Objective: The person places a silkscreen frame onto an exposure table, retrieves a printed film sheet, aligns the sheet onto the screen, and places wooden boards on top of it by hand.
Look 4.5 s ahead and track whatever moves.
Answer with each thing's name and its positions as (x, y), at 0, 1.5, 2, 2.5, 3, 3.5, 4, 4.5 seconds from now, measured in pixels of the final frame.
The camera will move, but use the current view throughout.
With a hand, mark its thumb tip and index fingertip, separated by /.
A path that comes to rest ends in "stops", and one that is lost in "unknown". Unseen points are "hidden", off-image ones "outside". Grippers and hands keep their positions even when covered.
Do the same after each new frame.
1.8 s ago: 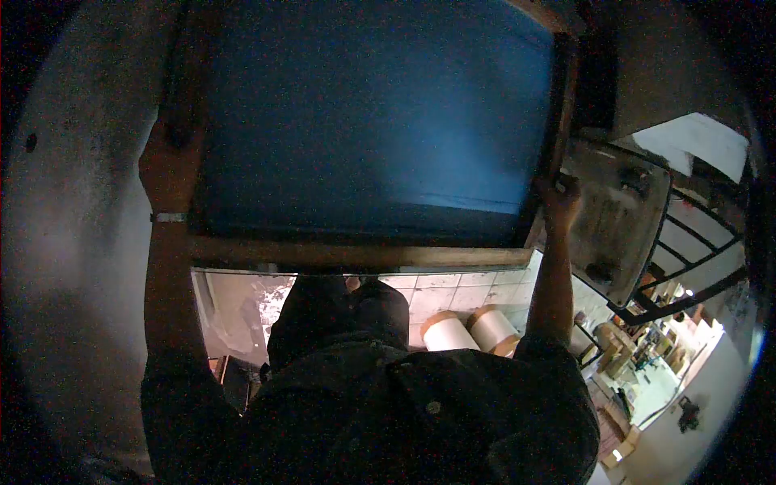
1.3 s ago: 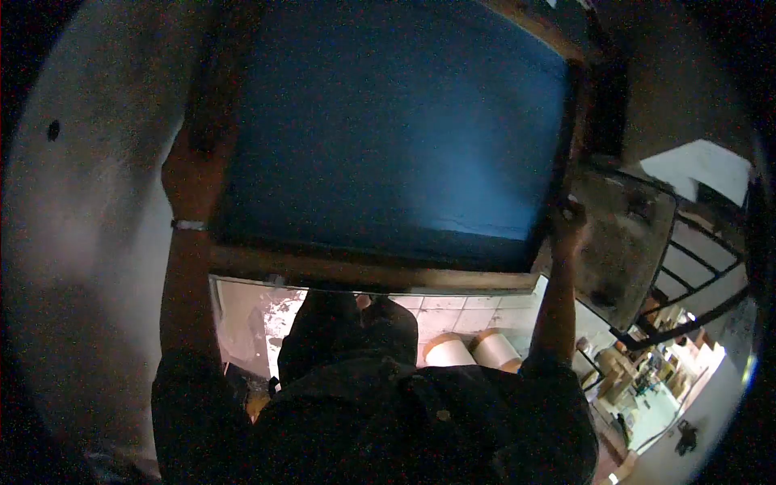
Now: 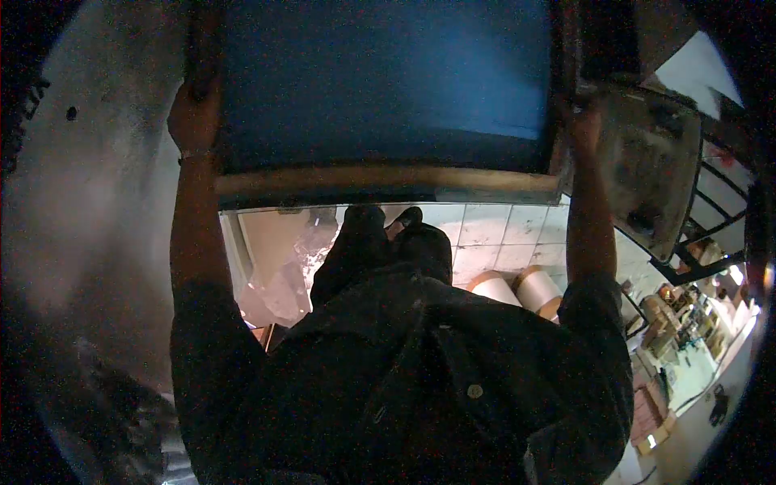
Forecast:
wooden silkscreen frame with blue mesh: (388, 61) (401, 41) (401, 45) (400, 44) (390, 32) (365, 41) (374, 55) (355, 22)
left hand: (222, 76)/(199, 80) (225, 69)/(201, 70) (227, 64)/(198, 65) (225, 70)/(201, 66) (196, 83)/(180, 72) (199, 69)/(179, 60) (205, 71)/(185, 60) (175, 86)/(165, 93)
right hand: (563, 103)/(578, 98) (562, 103)/(576, 101) (562, 38)/(596, 25) outside outside outside outside outside

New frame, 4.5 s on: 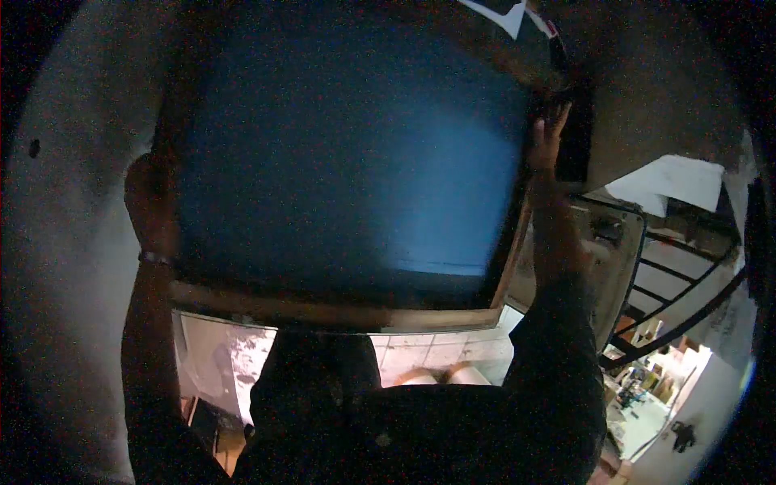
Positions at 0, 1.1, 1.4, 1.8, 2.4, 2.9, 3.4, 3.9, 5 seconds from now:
wooden silkscreen frame with blue mesh: (354, 152) (357, 196) stops
left hand: (176, 164)/(163, 164) (170, 187)/(158, 181) (180, 190)/(161, 181) (457, 450)/(479, 405) (504, 462)/(512, 432) (499, 389)/(514, 369) (515, 374)/(524, 387) outside outside
right hand: (539, 117)/(567, 103) (444, 436)/(446, 431) (441, 418)/(430, 419) (509, 465)/(492, 435) (459, 479)/(500, 447) (504, 380)/(491, 362) (471, 370)/(484, 352) outside/(431, 467) outside

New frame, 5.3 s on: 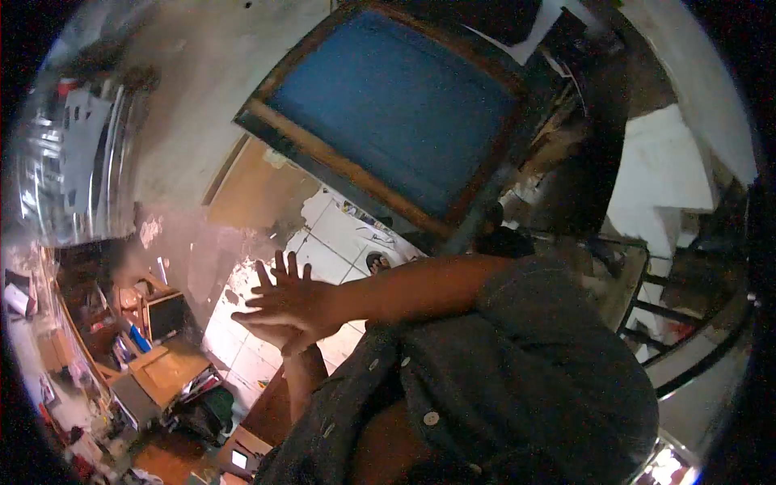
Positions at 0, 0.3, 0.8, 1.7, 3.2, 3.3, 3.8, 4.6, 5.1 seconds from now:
left hand: (229, 314)/(252, 264) (200, 371)/(206, 304) (287, 352)/(232, 324) (215, 383)/(195, 346) (245, 312)/(204, 302) (221, 314)/(203, 305) (230, 327)/(260, 282) (308, 326)/(301, 325) (312, 352)/(306, 345)
right hand: (286, 351)/(244, 316) (287, 343)/(252, 306) (263, 347)/(258, 351) (273, 368)/(259, 344) (229, 333)/(216, 319) (239, 358)/(228, 341) (295, 301)/(294, 303) (395, 295)/(400, 298) (385, 322)/(381, 294)

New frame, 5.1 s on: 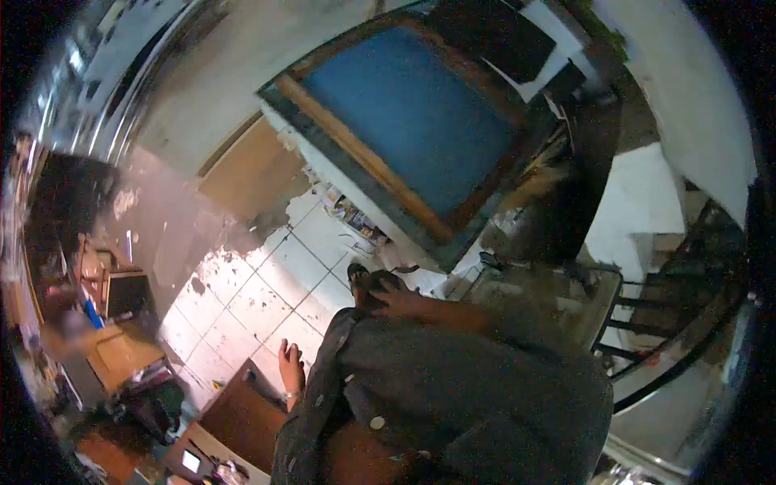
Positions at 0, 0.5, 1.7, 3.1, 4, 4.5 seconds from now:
large brown sheet with gold print: hidden hidden hidden hidden (46, 92) (70, 126)
left hand: (292, 345)/(285, 339) (267, 370)/(250, 371) (92, 285)/(94, 290) (82, 232)/(86, 236) (34, 159)/(41, 154) (79, 135)/(83, 132)
right hand: (375, 319)/(372, 292) (300, 330)/(284, 308) (123, 216)/(132, 209) (46, 131)/(48, 133) (57, 95)/(59, 87) (78, 202)/(82, 198)

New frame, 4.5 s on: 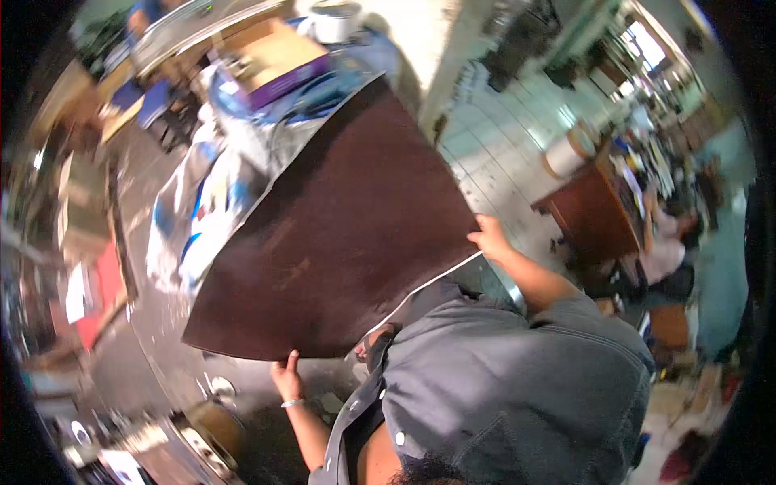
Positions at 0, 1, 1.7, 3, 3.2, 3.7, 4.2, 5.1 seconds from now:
large brown sheet with gold print: (339, 236) (549, 151) (540, 92) (564, 60) (561, 54) (558, 47) (554, 40) (563, 47)
left hand: (294, 353)/(287, 346) (493, 133)/(491, 128) (507, 93)/(501, 88) (513, 39)/(514, 38) (507, 33)/(508, 33) (507, 37)/(506, 36) (505, 33)/(503, 32) (505, 29)/(504, 29)
right hand: (469, 237)/(465, 225) (589, 195)/(589, 195) (589, 129)/(588, 129) (543, 47)/(543, 53) (534, 39)/(535, 46) (524, 32)/(525, 39) (520, 26)/(521, 32) (544, 25)/(546, 32)

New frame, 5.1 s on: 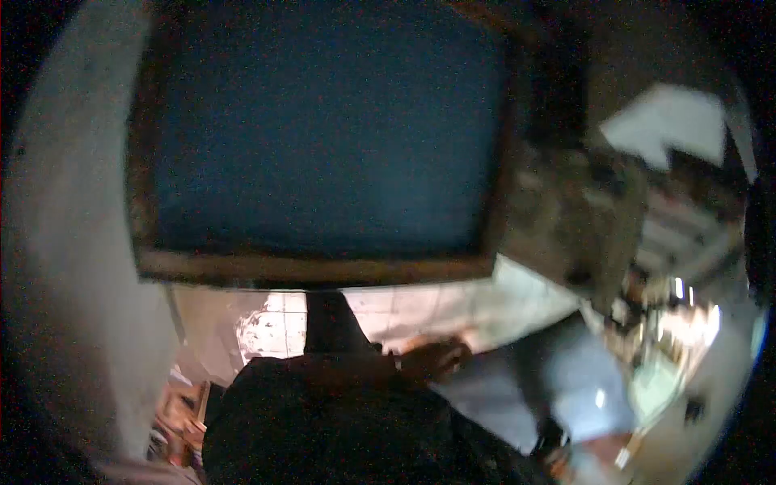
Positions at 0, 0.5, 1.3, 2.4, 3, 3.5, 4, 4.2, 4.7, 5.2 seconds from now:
large brown sheet with gold print: (540, 388) (552, 366) (548, 354) (549, 386) (558, 385) (539, 419) (530, 411) (531, 412) (519, 412) (496, 422)
left hand: (456, 363)/(463, 352) (505, 374)/(521, 352) (510, 374)/(525, 354) (481, 440)/(502, 420) (491, 428)/(507, 406) (471, 450)/(482, 435) (459, 432)/(462, 419) (461, 437)/(464, 419) (495, 394)/(499, 369) (532, 390)/(543, 369)
right hand: (565, 369)/(555, 364) (569, 427)/(557, 425) (559, 383)/(564, 382) (576, 398)/(561, 390) (567, 408)/(564, 403) (558, 427)/(555, 419) (554, 417)/(547, 411) (553, 438)/(546, 432) (507, 459)/(493, 454) (458, 453)/(449, 447)

